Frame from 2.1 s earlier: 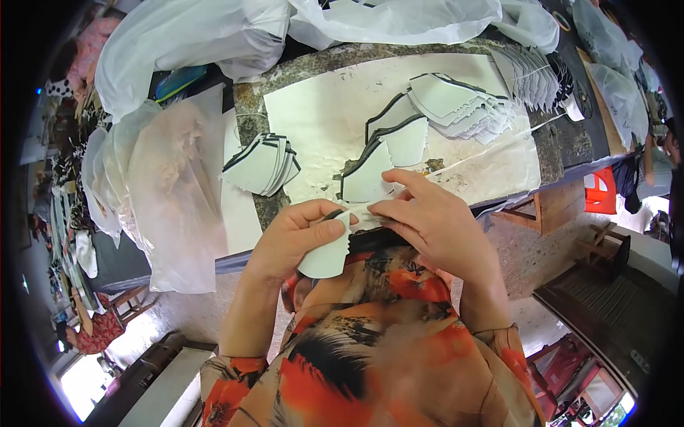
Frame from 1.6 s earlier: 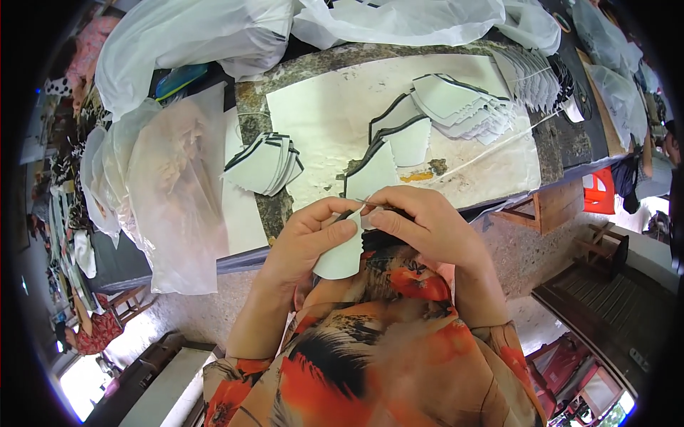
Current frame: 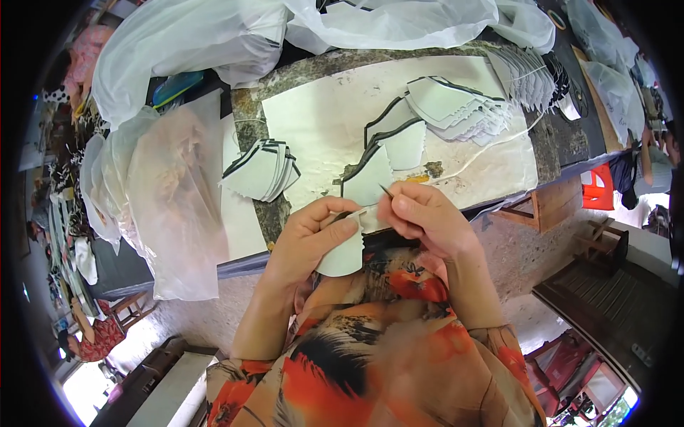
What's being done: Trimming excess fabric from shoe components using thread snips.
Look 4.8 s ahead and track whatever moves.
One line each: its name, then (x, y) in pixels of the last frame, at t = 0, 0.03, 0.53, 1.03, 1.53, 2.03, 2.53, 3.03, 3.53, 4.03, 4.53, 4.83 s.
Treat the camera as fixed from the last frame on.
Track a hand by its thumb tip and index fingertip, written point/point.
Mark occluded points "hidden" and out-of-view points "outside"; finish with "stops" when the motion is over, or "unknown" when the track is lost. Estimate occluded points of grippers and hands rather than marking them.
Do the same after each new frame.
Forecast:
black thread snips: (388, 193) (386, 192) (433, 206) (500, 142) (391, 174) (399, 187) (406, 211) (427, 201) (420, 195) (402, 215) (403, 260) (386, 215)
white shoe piece with black trim: (343, 251) (344, 250) (391, 248) (451, 91) (445, 87) stops
white shoe piece with black trim: (367, 178) (367, 178) (367, 178) (367, 178) (369, 192) (363, 205) (362, 215) (344, 171) stops
white shoe piece with black trim: hidden hidden hidden hidden hidden hidden (379, 190) (370, 219) (382, 204) (382, 190) (381, 211) (370, 213)
thin white tape strip: (481, 152) (481, 151) (489, 153) (489, 153) (489, 153) (489, 153) (489, 153) (489, 153) (486, 155) (481, 160) (469, 210) (473, 162)
left hand: (356, 225)/(360, 203) (359, 225)/(362, 197) (372, 236)/(377, 193) (365, 193)/(356, 163) (363, 210)/(361, 173) (360, 206)/(356, 165) (364, 181)/(366, 190) (333, 152)/(329, 140) (364, 221)/(371, 205) (377, 209)/(382, 203) (363, 249)/(370, 228) (362, 251)/(368, 231)
right hand: (387, 210)/(380, 218) (382, 208)/(376, 214) (410, 209)/(415, 213) (476, 126)/(483, 112) (378, 186)/(380, 156) (379, 196)/(382, 186) (393, 208)/(385, 193) (397, 213)/(398, 212) (404, 203)/(401, 192) (385, 223)/(387, 215) (384, 259)/(388, 247) (372, 223)/(376, 211)

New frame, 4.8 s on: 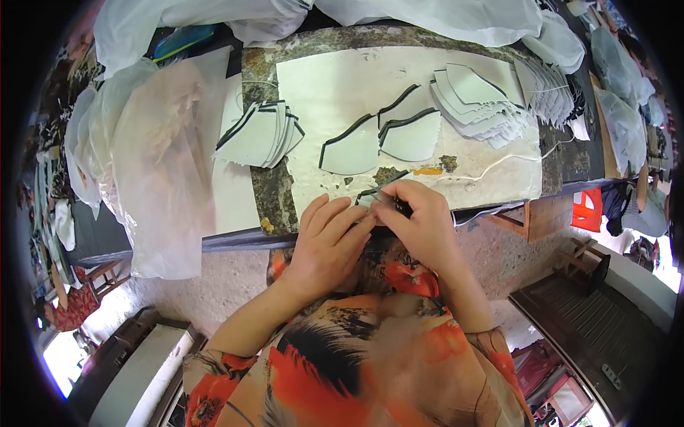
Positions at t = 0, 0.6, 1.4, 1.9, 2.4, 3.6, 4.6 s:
black thread snips: (393, 203) (381, 190) (397, 188) (404, 181) (407, 169) (430, 174) hidden
white shoe piece with black trim: (376, 199) (366, 207) (376, 208) (385, 206) (389, 202) (389, 205) (348, 237)
thin white tape strip: (494, 163) (491, 160) (491, 161) (494, 158) (500, 155) (506, 152) (499, 153)
left hand: (361, 238)/(372, 217) (358, 238)/(371, 218) (363, 234)/(372, 214) (374, 232)/(376, 198) (380, 226)/(381, 193) (388, 224)/(381, 185) (353, 207)/(356, 204)
right hand: (378, 210)/(382, 197) (377, 197)/(385, 189) (391, 193)/(396, 185) (401, 187)/(406, 177) (408, 179)/(413, 170) (418, 178)/(421, 168) (409, 206)/(402, 188)

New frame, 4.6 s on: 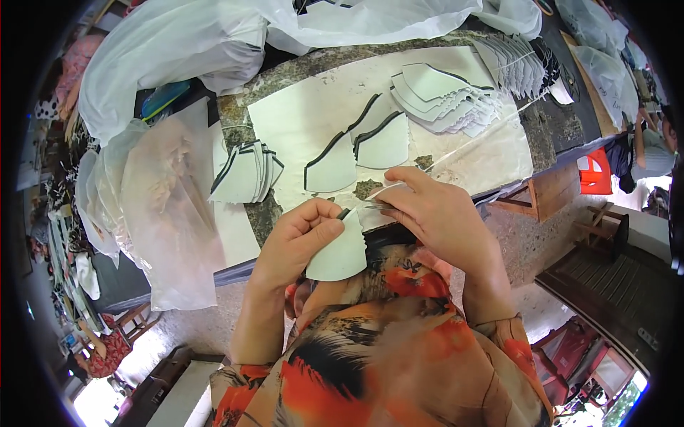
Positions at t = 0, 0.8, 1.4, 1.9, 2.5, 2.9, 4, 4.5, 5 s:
black thread snips: hidden hidden hidden (408, 203) (497, 96) (484, 108) (426, 157) (435, 173) (444, 203)
white shoe piece with black trim: (340, 253) (359, 253) (368, 249) (373, 253) (438, 88) (444, 92) hidden hidden hidden
white shoe piece with black trim: (383, 143) (383, 143) (383, 143) (383, 143) (383, 143) (383, 143) (389, 161) (384, 174) (380, 179)
white shoe piece with black trim: hidden hidden hidden hidden hidden hidden hidden (399, 167) (401, 190)
thin white tape strip: (470, 142) (474, 145) (471, 147) (480, 142) (493, 135) stops
left hand: (340, 224)/(343, 220) (357, 229)/(353, 227) (361, 220)/(358, 224) (372, 226)/(367, 222) (358, 179)/(351, 153) (407, 118)/(441, 57) (387, 173)/(383, 148) (383, 153)/(383, 156) (403, 150)/(390, 152)
right hand: (392, 214)/(383, 198) (385, 202)/(384, 209) (383, 196)/(383, 214) (387, 216)/(392, 220) (477, 88)/(474, 90) (459, 112)/(467, 86) (409, 151)/(413, 127) (407, 160)/(415, 150) (406, 210)/(411, 202)

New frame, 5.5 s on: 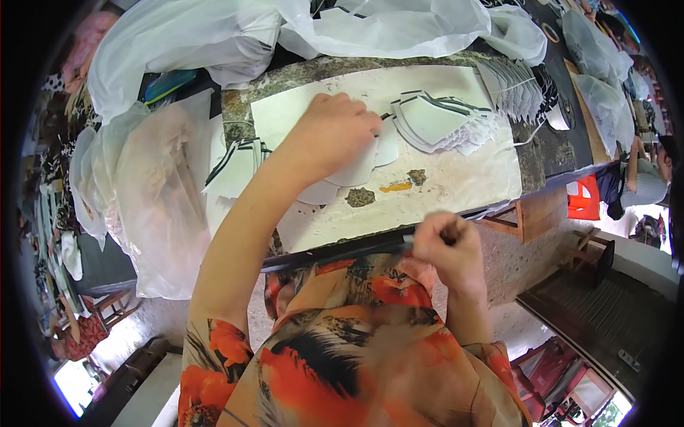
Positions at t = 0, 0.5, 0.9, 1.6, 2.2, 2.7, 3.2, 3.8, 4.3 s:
black thread snips: (449, 236) (420, 215) (413, 228) (421, 204) (406, 215) (406, 212) (409, 218) (439, 202) (400, 210)
white shoe piece with black trim: (385, 248) (368, 216) (365, 227) (365, 227) (359, 219) (364, 222) (371, 217) stops
thin white tape strip: (526, 140) (482, 160) (480, 164) (473, 165) (460, 171) (462, 172) (469, 167) (483, 154) (467, 160)
left hand: (368, 135)/(371, 128) (366, 209)/(373, 186) (394, 213)/(404, 205) (373, 211)/(373, 205) (346, 244)/(352, 228) (350, 231)/(354, 220) (357, 240)/(353, 208) (360, 226)/(359, 224) (356, 230)/(354, 224)
right hand: (408, 252)/(415, 248) (394, 230)/(409, 162) (393, 244)/(398, 166) (387, 213)/(390, 200) (387, 217)/(384, 216) (388, 217)/(382, 209) (393, 220)/(394, 213) (414, 204)/(415, 184) (388, 216)/(383, 204)

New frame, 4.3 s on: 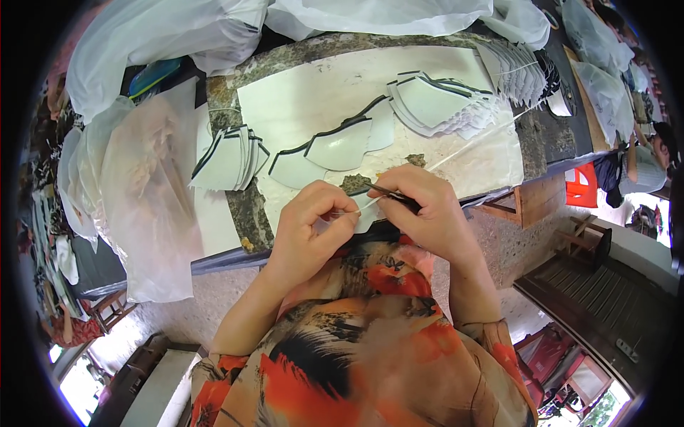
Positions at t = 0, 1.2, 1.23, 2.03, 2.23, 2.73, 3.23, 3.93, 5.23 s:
black thread snips: (398, 197) (441, 188) (441, 189) (446, 179) (447, 179) (443, 181) (446, 187) (386, 224) (369, 201)
white shoe piece with black trim: (363, 210) (363, 210) (363, 210) (363, 210) (363, 210) (350, 234) (345, 235) (352, 220) (351, 218)
thin white tape strip: (470, 144) (493, 142) (494, 142) (499, 134) (501, 127) (503, 130) (494, 145) (460, 152) (451, 146)
left hand: (351, 219)/(349, 213) (392, 204)/(397, 169) (388, 194)/(396, 165) (417, 193)/(409, 193) (415, 190)/(407, 190) (409, 193)/(405, 203) (368, 216)/(365, 223) (334, 236)/(331, 241) (337, 248)/(343, 218)
right hand: (385, 204)/(380, 192) (422, 192)/(425, 185) (422, 194)/(426, 187) (427, 185)/(427, 177) (430, 185)/(427, 178) (429, 186)/(428, 181) (426, 193)/(431, 191) (371, 224)/(371, 205) (351, 204)/(358, 204)

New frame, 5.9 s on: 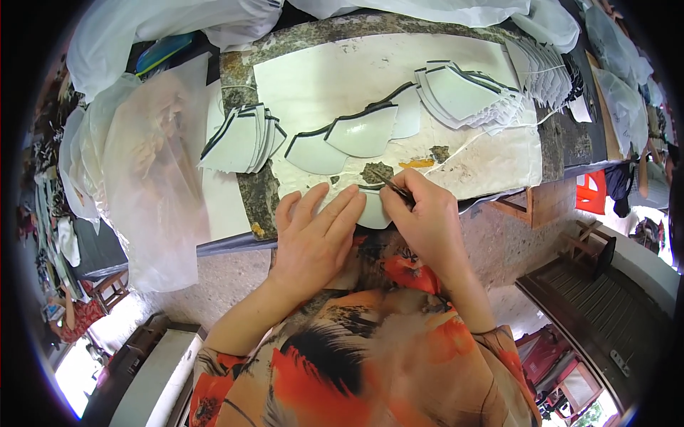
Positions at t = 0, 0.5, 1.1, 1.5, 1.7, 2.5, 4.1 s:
black thread snips: (398, 190) (404, 195) (418, 185) (422, 181) (425, 182) (427, 188) hidden
white shoe piece with black trim: (370, 207) (372, 208) (380, 204) (383, 202) (384, 202) (383, 203) (357, 226)
thin white tape strip: (476, 139) (475, 141) (478, 133) (480, 131) (483, 132) (494, 136) hidden
left hand: (347, 232)/(360, 198) (361, 232)/(366, 195) (363, 224)/(378, 196) (362, 225)/(386, 194) (360, 224)/(389, 193) (364, 223)/(365, 184) (374, 204)/(377, 198)
right hand: (387, 192)/(395, 192) (391, 194)/(399, 194) (410, 187)/(418, 186) (414, 185)/(422, 183) (420, 184)/(428, 185) (417, 190)/(428, 189) (425, 205)/(414, 189)

